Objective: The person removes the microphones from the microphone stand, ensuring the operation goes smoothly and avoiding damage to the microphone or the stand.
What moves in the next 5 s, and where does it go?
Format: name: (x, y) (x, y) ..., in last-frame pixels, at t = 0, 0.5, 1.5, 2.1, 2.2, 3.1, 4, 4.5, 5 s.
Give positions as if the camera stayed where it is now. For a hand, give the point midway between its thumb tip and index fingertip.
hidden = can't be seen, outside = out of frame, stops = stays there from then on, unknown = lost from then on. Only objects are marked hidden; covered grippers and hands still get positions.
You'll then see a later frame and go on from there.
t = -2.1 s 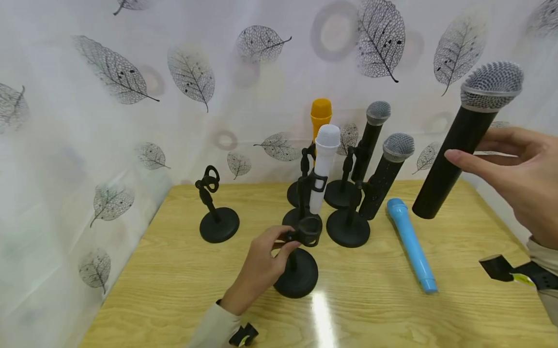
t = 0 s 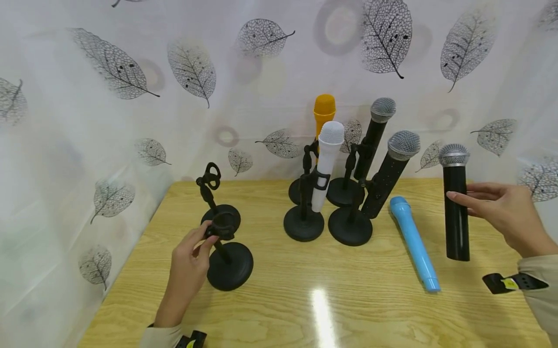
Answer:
black microphone with silver mesh head: (456, 202) (452, 219) (438, 239) stops
black microphone stand with round base: (224, 254) (214, 249) (207, 243) stops
left hand: (214, 232) (203, 227) (194, 220) (192, 218) (192, 218) (192, 238) (254, 250) (286, 234) (302, 186)
right hand: (459, 190) (452, 204) (439, 226) (435, 228) (435, 229) (444, 224) (418, 224) (385, 237) (367, 240)

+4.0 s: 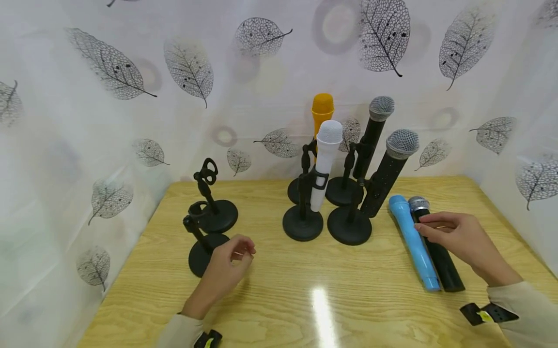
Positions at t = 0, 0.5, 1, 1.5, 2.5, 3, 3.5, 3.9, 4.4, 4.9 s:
white microphone: (324, 163) (324, 163) (324, 163) (324, 163) (322, 174) (321, 185) (322, 194) (322, 198) (320, 203) (319, 205)
black microphone stand with slotted clip: (303, 206) (303, 206) (303, 206) (305, 207) (302, 216) (300, 227) (299, 236) (298, 242) (297, 248) (297, 249)
left hand: (252, 250) (285, 234) (301, 186) (309, 175) (307, 187) (306, 198) (305, 207) (305, 214) (305, 219) (304, 222)
right hand: (418, 223) (384, 236) (366, 239) (363, 241) (347, 232) (341, 223) (329, 206) (320, 202) stops

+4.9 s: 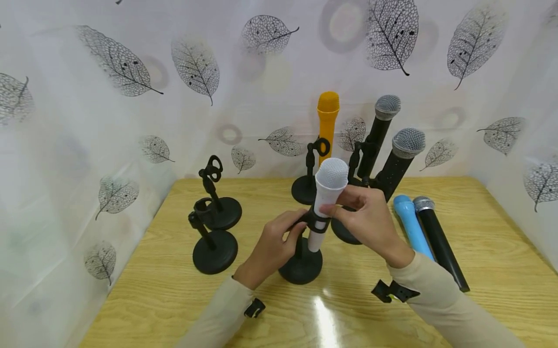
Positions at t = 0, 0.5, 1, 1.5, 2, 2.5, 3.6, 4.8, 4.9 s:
white microphone: (324, 204) (324, 203) (324, 202) (325, 203) (327, 204) (326, 204) (330, 189) (408, 115) (412, 118)
right hand: (323, 202) (322, 201) (320, 200) (323, 200) (326, 201) (325, 202) (329, 184) (415, 100) (416, 105)

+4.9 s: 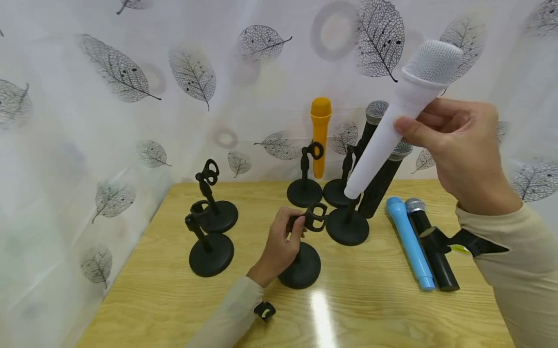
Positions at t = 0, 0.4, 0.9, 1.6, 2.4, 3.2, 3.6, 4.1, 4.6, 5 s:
white microphone: (397, 121) (415, 133) (437, 149) (451, 168) (461, 189) (460, 214) (458, 226) (456, 235) (453, 241) (451, 244)
black microphone stand with slotted clip: (300, 249) (300, 250) (298, 249) (287, 240) (273, 219) (266, 207) (264, 204) (261, 200) (258, 197) (257, 195)
left hand: (305, 220) (305, 220) (304, 239) (292, 233) (276, 212) (269, 201) (267, 198) (265, 193) (262, 189) (260, 186)
right hand: (400, 108) (417, 125) (443, 133) (460, 147) (463, 166) (459, 190) (456, 202) (453, 212) (449, 220) (448, 223)

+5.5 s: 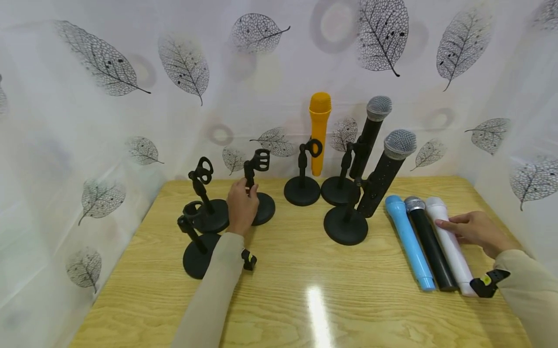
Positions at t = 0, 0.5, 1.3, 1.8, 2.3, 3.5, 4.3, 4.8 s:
left hand: (255, 184) (255, 183) (254, 185) (260, 199) (286, 195) (302, 157) (307, 156) (308, 163)
right hand: (444, 223) (444, 224) (452, 216) (438, 210) (400, 227) (361, 247) stops

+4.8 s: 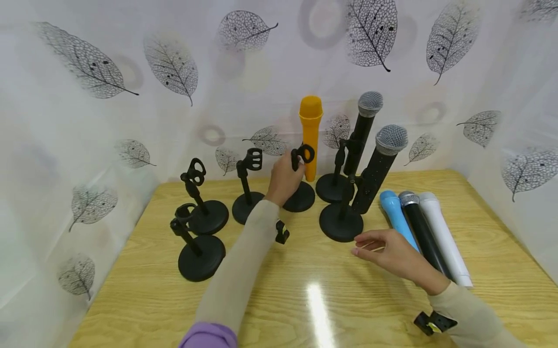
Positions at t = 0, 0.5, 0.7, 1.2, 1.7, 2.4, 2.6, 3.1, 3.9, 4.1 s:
orange microphone: (310, 137) (308, 145) (308, 147) (306, 153) (303, 159) (306, 170) (307, 173) (310, 179) (311, 188) (312, 190)
black microphone stand with ring clip: (298, 183) (296, 190) (295, 192) (292, 199) (290, 206) (290, 218) (291, 221) (292, 229) (293, 236) (293, 238)
left hand: (301, 162) (299, 170) (299, 170) (297, 179) (295, 187) (296, 202) (297, 204) (299, 212) (300, 219) (300, 222)
right hand: (353, 246) (353, 244) (353, 245) (349, 243) (343, 238) (329, 221) (326, 210) (313, 190) (306, 188) (307, 191)

